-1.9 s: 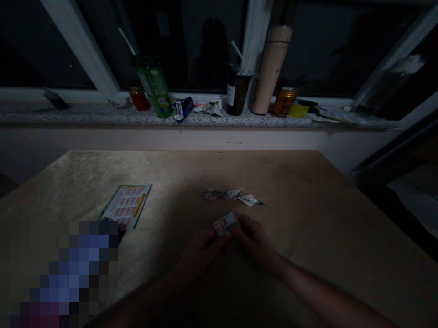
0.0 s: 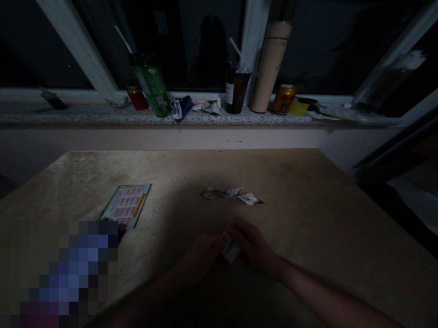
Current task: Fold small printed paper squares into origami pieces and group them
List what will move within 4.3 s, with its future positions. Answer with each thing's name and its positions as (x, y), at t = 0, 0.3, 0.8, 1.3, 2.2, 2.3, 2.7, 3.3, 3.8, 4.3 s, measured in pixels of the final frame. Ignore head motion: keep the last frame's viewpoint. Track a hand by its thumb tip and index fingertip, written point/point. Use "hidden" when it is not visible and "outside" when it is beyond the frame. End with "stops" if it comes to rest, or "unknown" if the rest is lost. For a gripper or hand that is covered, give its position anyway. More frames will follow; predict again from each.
folded printed paper square: (229, 247) (230, 248) (230, 246) (228, 242) (227, 239) (226, 236) (229, 240) (225, 231) (224, 231) (224, 236)
left hand: (228, 235)/(230, 261) (228, 237)/(228, 265) (227, 235)/(227, 256) (234, 251)/(228, 263) (233, 249)/(226, 270) (233, 246)/(224, 270) (225, 233)/(223, 253) (219, 224)/(219, 246) (222, 228)/(221, 245) (221, 228)/(220, 243)
right hand: (228, 230)/(230, 240) (228, 229)/(229, 240) (227, 230)/(231, 239) (229, 228)/(232, 242) (232, 226)/(234, 245) (232, 225)/(232, 246) (231, 227)/(231, 248) (232, 228)/(235, 253) (223, 242)/(222, 257) (220, 253)/(227, 266)

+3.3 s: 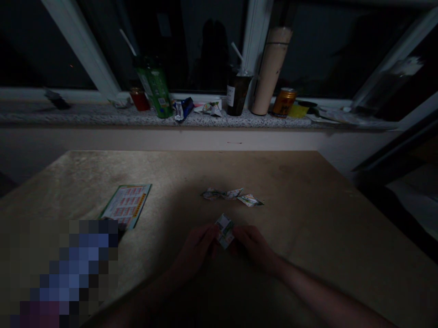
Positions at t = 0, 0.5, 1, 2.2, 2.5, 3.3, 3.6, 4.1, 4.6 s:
folded printed paper square: (224, 231) (224, 232) (223, 236) (221, 242) (220, 242) (219, 239) stops
left hand: (219, 225)/(218, 246) (222, 229)/(220, 246) (221, 228)/(220, 243) (220, 227)/(221, 242) (219, 228)/(221, 240) (220, 228)/(221, 240) (222, 228)/(223, 240) (230, 243)/(226, 241) (231, 243)/(223, 245)
right hand: (232, 229)/(234, 254) (223, 243)/(222, 257) (220, 253)/(227, 267) (222, 259)/(222, 242) (222, 256)/(221, 240) (224, 251)/(221, 246) (223, 249)/(222, 244) (227, 241)/(223, 240) (227, 242)/(219, 244)

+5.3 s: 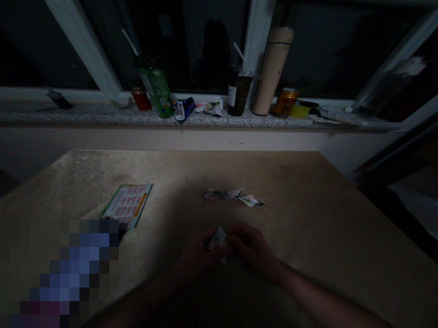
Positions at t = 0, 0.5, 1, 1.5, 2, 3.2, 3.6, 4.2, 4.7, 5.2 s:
folded printed paper square: (219, 242) (222, 245) (222, 245) (225, 240) (225, 240) (223, 243) (224, 242) (231, 239) (231, 238) (226, 238)
left hand: (230, 245)/(224, 248) (228, 238)/(225, 250) (227, 236)/(223, 251) (225, 235)/(225, 249) (224, 233)/(223, 250) (226, 235)/(227, 251) (226, 233)/(227, 248) stops
right hand: (228, 239)/(227, 242) (228, 238)/(229, 230) (228, 237)/(228, 249) (231, 232)/(233, 245) (232, 231)/(232, 245) (227, 240)/(225, 258) (229, 237)/(224, 255) (227, 240)/(231, 250) (227, 236)/(233, 249) (230, 230)/(232, 245)

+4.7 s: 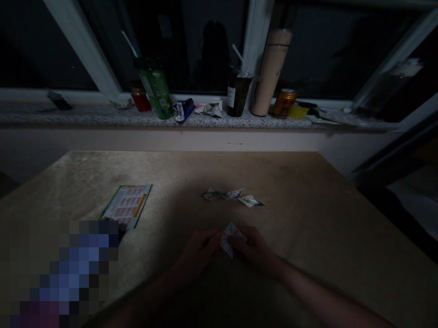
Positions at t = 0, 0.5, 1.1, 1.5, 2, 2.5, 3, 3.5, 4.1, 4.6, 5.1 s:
folded printed paper square: (231, 239) (226, 238) (226, 238) (224, 240) (225, 238) (226, 239) (225, 236) (224, 235) (225, 236) (228, 229) (225, 230)
left hand: (222, 234)/(216, 252) (222, 233)/(223, 246) (224, 231)/(224, 249) (227, 237)/(223, 253) (220, 231)/(219, 255) (222, 232)/(220, 256) (220, 229)/(219, 254) (219, 229)/(218, 257) (219, 228)/(217, 211) (220, 233)/(223, 220) (214, 230)/(225, 224)
right hand: (226, 237)/(233, 249) (229, 231)/(231, 246) (229, 230)/(231, 249) (227, 236)/(228, 251) (229, 232)/(230, 248) (226, 237)/(228, 251) (229, 230)/(227, 246) (229, 229)/(233, 247) (230, 230)/(240, 248) (230, 238)/(235, 251) (223, 247)/(231, 249)

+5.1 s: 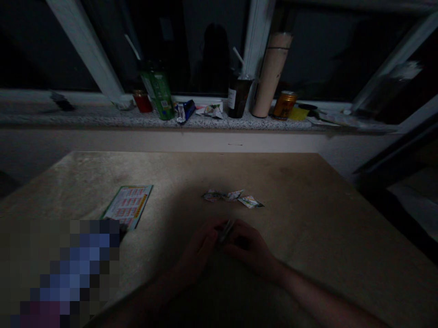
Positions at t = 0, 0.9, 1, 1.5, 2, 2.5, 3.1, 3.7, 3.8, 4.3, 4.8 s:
left hand: (215, 231)/(225, 224) (219, 229)/(225, 227) (219, 228)/(224, 228) (222, 224)/(224, 228) (223, 229)/(223, 238) (224, 233)/(224, 246) (230, 241)/(229, 245) (228, 238)/(225, 246) (227, 239)/(224, 247) (230, 243)/(226, 259) (228, 237)/(223, 257)
right hand: (224, 248)/(231, 249) (230, 230)/(234, 230) (230, 231)/(233, 228) (233, 250)/(221, 237) (223, 254)/(219, 246) (226, 243)/(229, 245) (228, 236)/(237, 244) (228, 232)/(232, 239) (229, 233)/(230, 246) (230, 232)/(232, 248) (228, 236)/(227, 248)

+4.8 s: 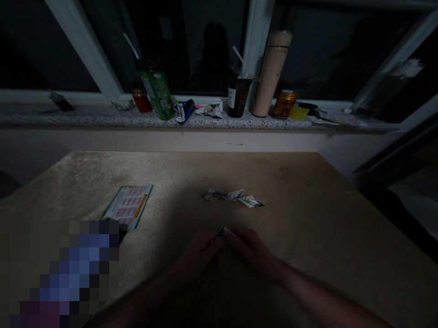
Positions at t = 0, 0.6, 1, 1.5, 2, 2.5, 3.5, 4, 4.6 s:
left hand: (228, 237)/(223, 257) (224, 233)/(222, 253) (223, 233)/(222, 251) (228, 238)/(227, 248) (227, 234)/(226, 248) (219, 226)/(223, 243) (224, 238)/(229, 224) (226, 237)/(228, 224) (229, 246)/(231, 228)
right hand: (228, 236)/(227, 248) (227, 237)/(229, 246) (227, 237)/(231, 249) (230, 232)/(236, 249) (230, 231)/(240, 248) (233, 228)/(247, 243) (233, 231)/(241, 245) (238, 231)/(238, 239) (231, 232)/(224, 241)

